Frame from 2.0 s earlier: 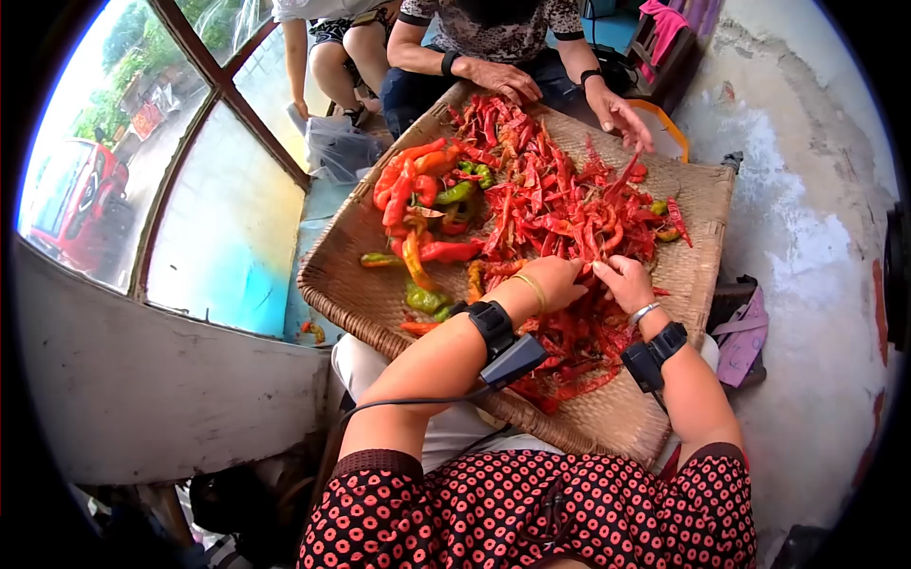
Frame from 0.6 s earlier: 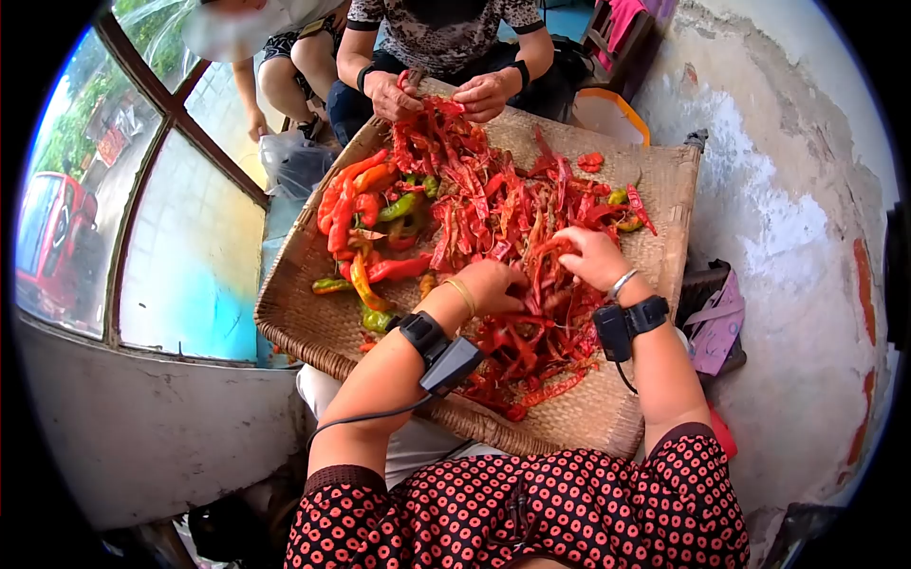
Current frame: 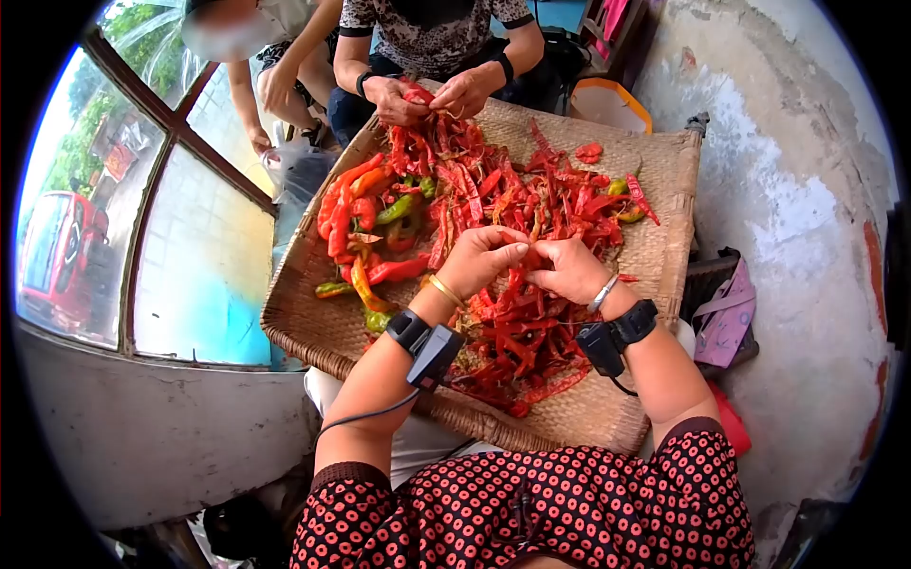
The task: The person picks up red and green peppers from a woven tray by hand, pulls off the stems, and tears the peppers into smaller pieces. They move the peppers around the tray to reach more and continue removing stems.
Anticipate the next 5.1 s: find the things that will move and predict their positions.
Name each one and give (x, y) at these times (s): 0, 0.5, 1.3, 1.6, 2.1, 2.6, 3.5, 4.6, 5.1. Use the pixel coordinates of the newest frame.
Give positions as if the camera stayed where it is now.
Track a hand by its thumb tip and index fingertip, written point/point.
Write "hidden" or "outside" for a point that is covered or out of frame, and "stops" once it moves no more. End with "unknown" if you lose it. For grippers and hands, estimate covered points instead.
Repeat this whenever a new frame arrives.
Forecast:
thin red chili pepper: (530, 259) (538, 242) hidden hidden hidden hidden hidden hidden hidden
left hand: (522, 239)/(526, 236) (534, 258)/(536, 255) (452, 220)/(432, 205) (464, 253)/(450, 242) (462, 215)/(452, 214) (475, 229)/(456, 238) (508, 236)/(504, 243) (504, 240)/(486, 234) (523, 273)/(520, 260)
right hand: (529, 273)/(527, 258) (547, 226)/(541, 211) (533, 264)/(538, 245) (546, 275)/(550, 271) (541, 269)/(535, 262) (528, 263)/(527, 254) (529, 254)/(526, 251) (560, 209)/(557, 202) (524, 251)/(530, 260)

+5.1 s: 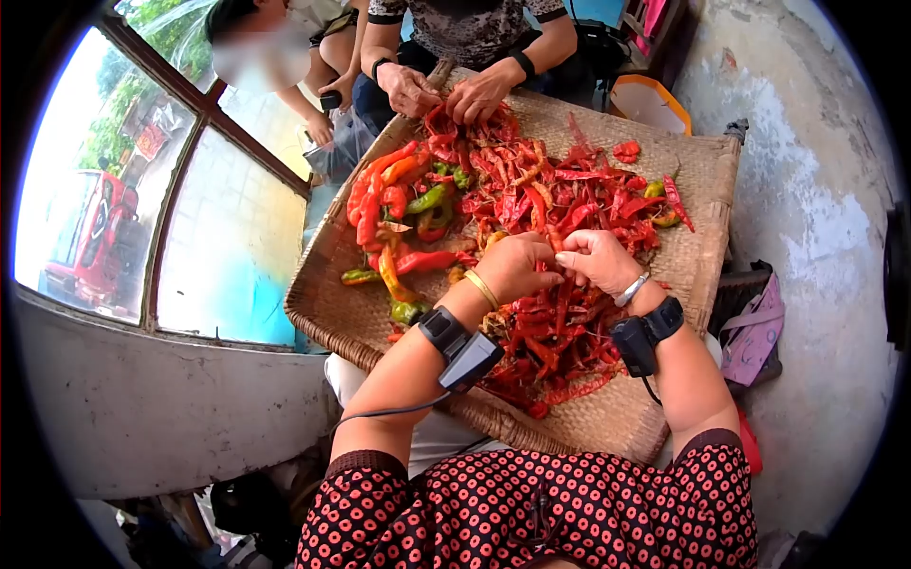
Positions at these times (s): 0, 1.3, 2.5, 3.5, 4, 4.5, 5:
slender red chili pepper: hidden hidden (539, 272) (552, 303) hidden hidden hidden
left hand: (554, 273)/(552, 259) (527, 256)/(518, 254) (506, 276)/(500, 270) (547, 273)/(538, 272) (552, 240)/(545, 258) (554, 299)/(540, 288) (549, 242)/(548, 250)
right hand: (556, 250)/(561, 259) (588, 213)/(580, 190) (588, 209)/(589, 192) (566, 257)/(566, 250) (555, 265)/(552, 248) (599, 211)/(598, 200) (562, 257)/(561, 251)

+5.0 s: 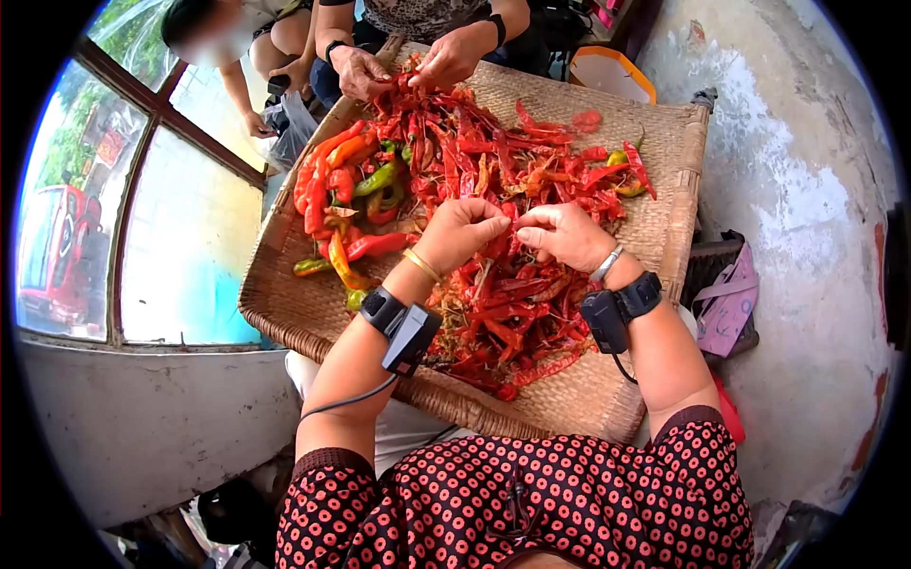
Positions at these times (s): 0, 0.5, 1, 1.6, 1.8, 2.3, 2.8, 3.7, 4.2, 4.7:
left hand: (504, 217)/(504, 226) (508, 237)/(509, 228) (536, 304)/(546, 279) (508, 239)/(507, 223) (503, 240)/(505, 222) (451, 231)/(450, 227) (469, 229)/(468, 224) (478, 186)/(479, 183) (504, 220)/(507, 215) (510, 223)/(504, 216)
right hand: (519, 231)/(518, 226) (564, 181)/(559, 172) (562, 258)/(563, 247) (576, 217)/(581, 230) (577, 193)/(565, 192) (531, 240)/(523, 236) (547, 217)/(545, 220) (531, 238)/(532, 249) (532, 219)/(524, 204) (503, 237)/(496, 219)

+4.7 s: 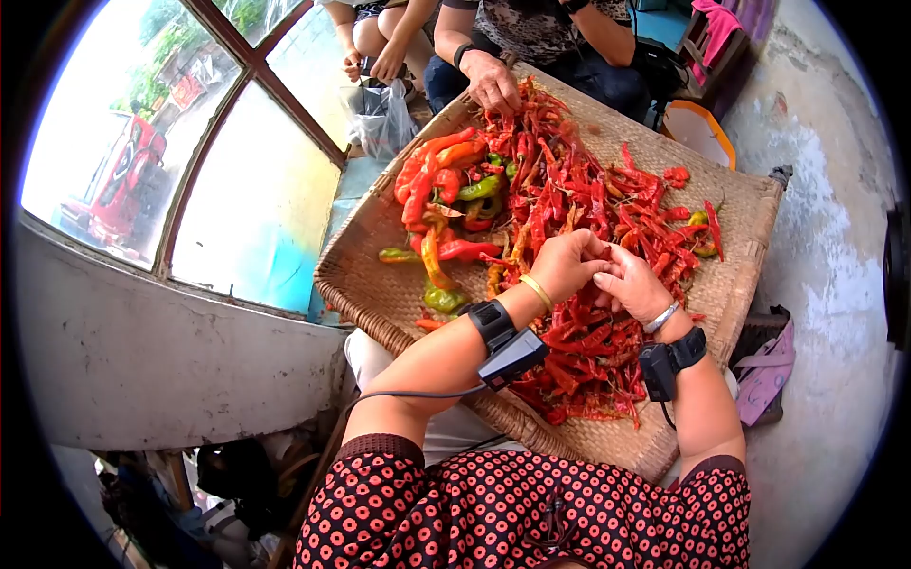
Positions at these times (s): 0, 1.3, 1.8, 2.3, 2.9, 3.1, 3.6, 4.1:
bright red chili pepper: hidden hidden hidden (637, 255) (617, 259) (604, 238) hidden hidden
left hand: (601, 259)/(597, 251) (569, 268)/(573, 263) (570, 267)/(571, 264) (583, 272)/(582, 262) (606, 273)/(602, 268) (604, 255)/(593, 260) (605, 256)/(599, 256) (605, 263)/(602, 257)
right hand: (597, 271)/(591, 252) (607, 295)/(607, 283) (613, 284)/(611, 282) (657, 230)/(654, 230) (623, 252)/(619, 251) (610, 266)/(604, 261) (597, 285)/(588, 272) (597, 293)/(591, 282)

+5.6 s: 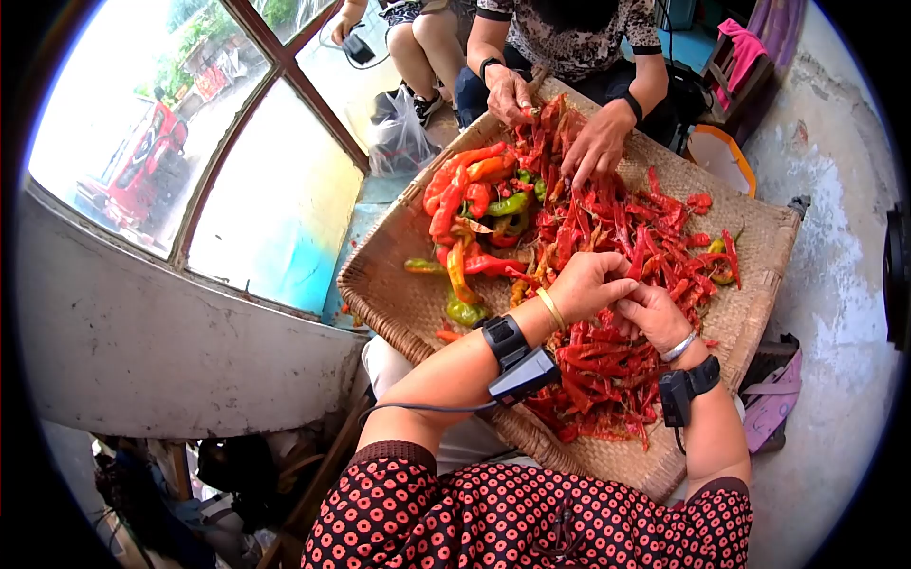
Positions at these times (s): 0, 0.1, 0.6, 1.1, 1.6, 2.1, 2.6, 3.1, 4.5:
broad orange-red pepper: hidden hidden hidden hidden hidden (642, 306) (634, 260) (618, 250) hidden
left hand: (631, 281)/(625, 279) (632, 280)/(626, 279) (625, 256)/(627, 257) (597, 275)/(597, 252) (592, 285)/(595, 270) (639, 304)/(641, 282) (630, 268)/(630, 284) (641, 305)/(638, 304) (601, 234)/(610, 239)
right hand: (618, 297)/(614, 307) (618, 296)/(614, 306) (643, 279)/(637, 285) (646, 284)/(649, 263) (643, 317)/(644, 312) (653, 291)/(651, 290) (661, 284)/(659, 284) (658, 274)/(649, 265) (677, 289)/(667, 285)

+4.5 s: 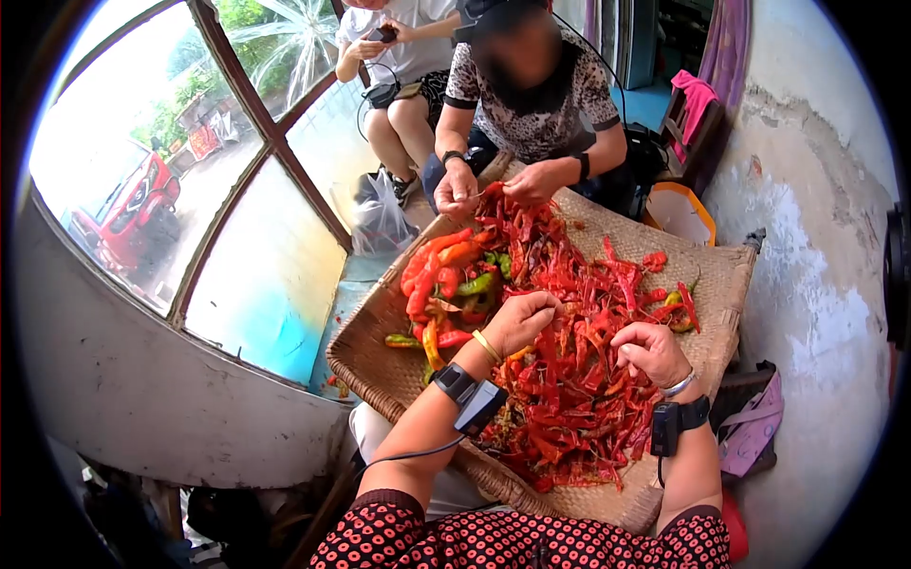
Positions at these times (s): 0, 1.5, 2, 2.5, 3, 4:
thin orange chili pepper: hidden (590, 357) (611, 330) (583, 351) (588, 343) hidden
left hand: (552, 305)/(562, 309) (564, 374)/(566, 362) (569, 384)/(569, 379) (584, 364)/(591, 334) (585, 356)/(591, 348) (570, 335)/(573, 292)
right hand: (624, 344)/(615, 342) (608, 348)/(608, 345) (627, 321)/(620, 324) (602, 341)/(597, 342) (600, 339)/(596, 340) (582, 369)/(582, 357)

